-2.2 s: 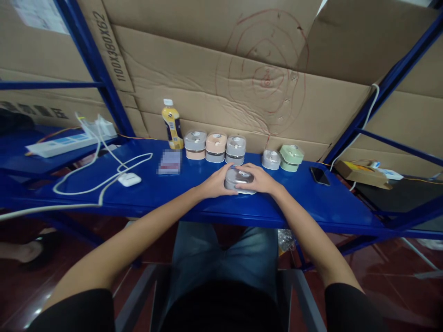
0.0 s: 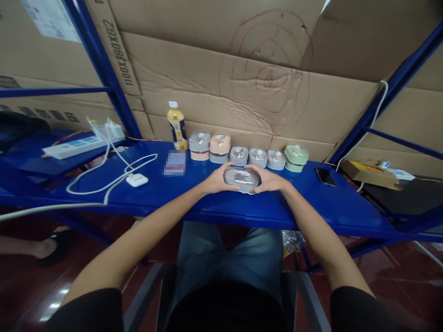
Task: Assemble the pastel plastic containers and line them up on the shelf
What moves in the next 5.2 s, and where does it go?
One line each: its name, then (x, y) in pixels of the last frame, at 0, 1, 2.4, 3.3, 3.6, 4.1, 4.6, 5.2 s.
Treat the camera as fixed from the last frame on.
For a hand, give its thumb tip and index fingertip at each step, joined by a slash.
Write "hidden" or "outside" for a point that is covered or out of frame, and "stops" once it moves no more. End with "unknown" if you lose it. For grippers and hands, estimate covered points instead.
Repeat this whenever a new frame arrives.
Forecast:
gray plastic container with clear lid: (242, 179) (222, 167) (241, 178) (279, 152) stops
gray plastic container with clear lid: (239, 156) (239, 156) (239, 156) (239, 156) (237, 157) (237, 176) (239, 180) (232, 170)
left hand: (239, 189)/(236, 164) (221, 171)/(218, 170) (238, 189)/(235, 162) (236, 181)/(232, 165) (235, 178)/(231, 163) (236, 190)/(233, 160) (238, 191)/(239, 177) (227, 175)/(225, 168)
right hand: (249, 193)/(242, 169) (264, 183)/(265, 168) (243, 192)/(241, 168) (250, 151)/(256, 141) (232, 170)/(235, 157) (231, 185)/(233, 165) (251, 176)/(252, 162) (259, 180)/(259, 164)

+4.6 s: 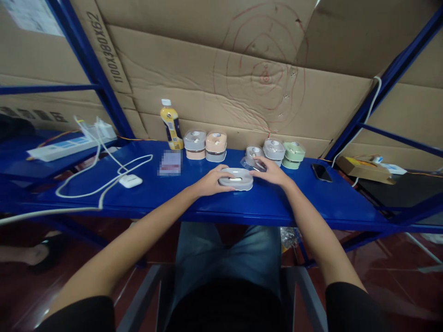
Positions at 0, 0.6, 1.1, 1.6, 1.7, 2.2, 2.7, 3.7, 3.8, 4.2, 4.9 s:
gray plastic container with clear lid: (236, 179) (227, 168) (236, 178) (239, 176) (241, 167) (235, 149) (235, 153) stops
peach plastic container with clear lid: (216, 142) (216, 142) (216, 142) (216, 142) (216, 142) (216, 142) (216, 142) (232, 148) (235, 162) (239, 177) (232, 166)
left hand: (235, 190)/(236, 176) (224, 174)/(222, 167) (237, 193)/(232, 160) (232, 184)/(229, 161) (229, 178)/(227, 161) (226, 175)/(225, 163) (225, 143)/(213, 133) (230, 159)/(227, 140) (232, 171)/(234, 152) (238, 190)/(240, 162) (229, 174)/(229, 171)
right hand: (248, 174)/(249, 160) (256, 178)/(256, 162) (233, 190)/(228, 168) (240, 189)/(239, 165) (241, 178)/(245, 157) (231, 151)/(244, 142) (225, 157)/(238, 147) (242, 154)/(241, 156) (243, 158)/(245, 150) (235, 188)/(237, 164) (259, 169)/(264, 161)

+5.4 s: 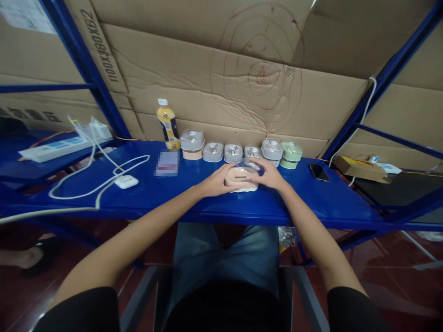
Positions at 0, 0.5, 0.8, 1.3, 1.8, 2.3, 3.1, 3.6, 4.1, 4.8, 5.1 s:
peach plastic container with clear lid: (239, 178) (242, 179) (241, 179) (253, 143) (253, 146) stops
gray plastic container with clear lid: (213, 152) (213, 152) (213, 152) (213, 152) (205, 155) (215, 167) (237, 179) (224, 164) (240, 176) (234, 177) (207, 172)
left hand: (239, 187)/(236, 164) (240, 193)/(236, 159) (237, 193)/(236, 162) (225, 167)/(223, 149) (225, 166)/(220, 154) (222, 177)/(221, 163) (236, 189)/(239, 172) (223, 170)/(220, 167) (238, 191)/(236, 161) (236, 191)/(234, 165) (216, 182)/(199, 165)
right hand: (246, 178)/(246, 159) (235, 187)/(234, 168) (241, 194)/(237, 168) (247, 150)/(259, 138) (240, 143)/(252, 138) (230, 175)/(232, 165) (249, 173)/(253, 162) (260, 177)/(264, 166) (237, 185)/(239, 163) (231, 190)/(232, 164) (230, 185)/(234, 166)

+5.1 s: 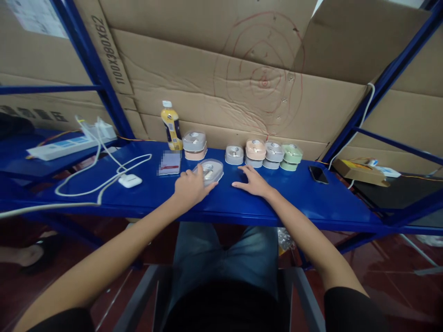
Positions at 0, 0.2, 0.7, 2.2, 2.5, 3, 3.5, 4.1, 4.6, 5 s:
gray plastic container with clear lid: (209, 172) (212, 164) (219, 154) stops
gray plastic container with clear lid: (195, 142) (195, 142) (195, 142) (241, 180) (223, 167) (243, 176) (239, 178) (219, 141) (238, 146) (236, 147)
left hand: (217, 182)/(201, 165) (221, 171)/(203, 157) (218, 147)/(203, 136) (237, 188)/(241, 182) (222, 172)/(221, 169) (241, 191)/(237, 162) (239, 192)/(237, 166) (224, 145)/(206, 133) (243, 145)/(229, 138) (204, 145)/(191, 139)
right hand: (231, 186)/(234, 168) (233, 183)/(235, 171) (234, 183)/(236, 174) (256, 165)/(259, 161) (257, 166)/(262, 161) (238, 187)/(240, 167) (234, 192)/(236, 168) (259, 158)/(255, 161) stops

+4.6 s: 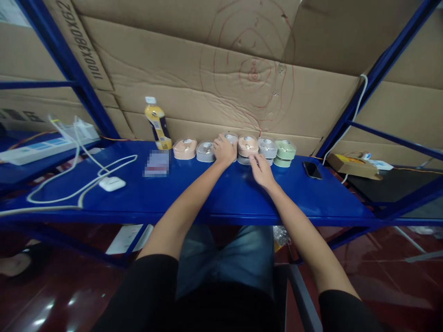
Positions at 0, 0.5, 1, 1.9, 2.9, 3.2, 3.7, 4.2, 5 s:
gray plastic container with clear lid: (206, 152) (206, 152) (206, 152) (206, 152) (206, 152) (206, 152) (206, 152) (206, 152) (186, 155)
gray plastic container with clear lid: (228, 143) (205, 142) stops
peach plastic container with clear lid: (185, 148) (186, 148) (192, 130) (233, 179) (234, 176) (233, 177) (231, 176) (204, 140) (185, 141)
green plastic container with clear lid: (285, 149) (285, 149) (285, 149) (285, 149) (285, 149) (285, 149) (285, 149) (285, 150) (268, 148)
green plastic container with clear lid: (282, 162) (282, 162) (282, 162) (282, 162) (282, 162) (282, 162) (282, 162) (282, 163) (262, 161)
left hand: (235, 142)/(220, 135) (194, 143)/(180, 137) (200, 144)/(183, 125) (230, 189)/(235, 178) (234, 192)/(230, 159) (234, 191)/(229, 160) (231, 188)/(230, 163) (212, 142)/(192, 133) (180, 139)/(178, 139)
right hand: (249, 155)/(246, 161) (250, 155)/(246, 161) (248, 158)/(248, 156) (247, 168)/(250, 160) (233, 188)/(232, 165) (232, 190)/(230, 166) (234, 182)/(235, 162) (297, 147)/(298, 147) (267, 149)/(274, 146)

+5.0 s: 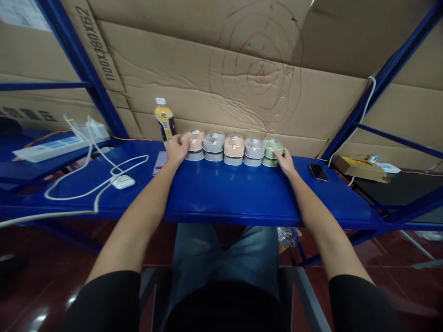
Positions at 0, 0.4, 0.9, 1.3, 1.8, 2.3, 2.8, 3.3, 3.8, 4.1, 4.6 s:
green plastic container with clear lid: (273, 148) (272, 148) (283, 130) (241, 176) (240, 180) (223, 167) (237, 176) (243, 178) (243, 179) (250, 183) (292, 165)
left hand: (187, 139)/(185, 139) (186, 138)/(182, 137) (232, 156)/(228, 140) (236, 189)/(236, 161) (238, 190)/(241, 173) (221, 174)/(220, 170) (234, 183)/(232, 161) (241, 193)/(238, 159) (241, 195)/(239, 160) (238, 194)/(235, 164) (237, 189)/(236, 170)
right hand: (273, 150)/(279, 146) (265, 155)/(279, 144) (283, 145)/(291, 131) (246, 190)/(241, 164) (254, 172)/(255, 159) (262, 178)/(263, 165) (258, 172)/(258, 156) (239, 186)/(235, 168) (238, 189)/(234, 169) (251, 196)/(248, 171) (287, 163)/(299, 162)

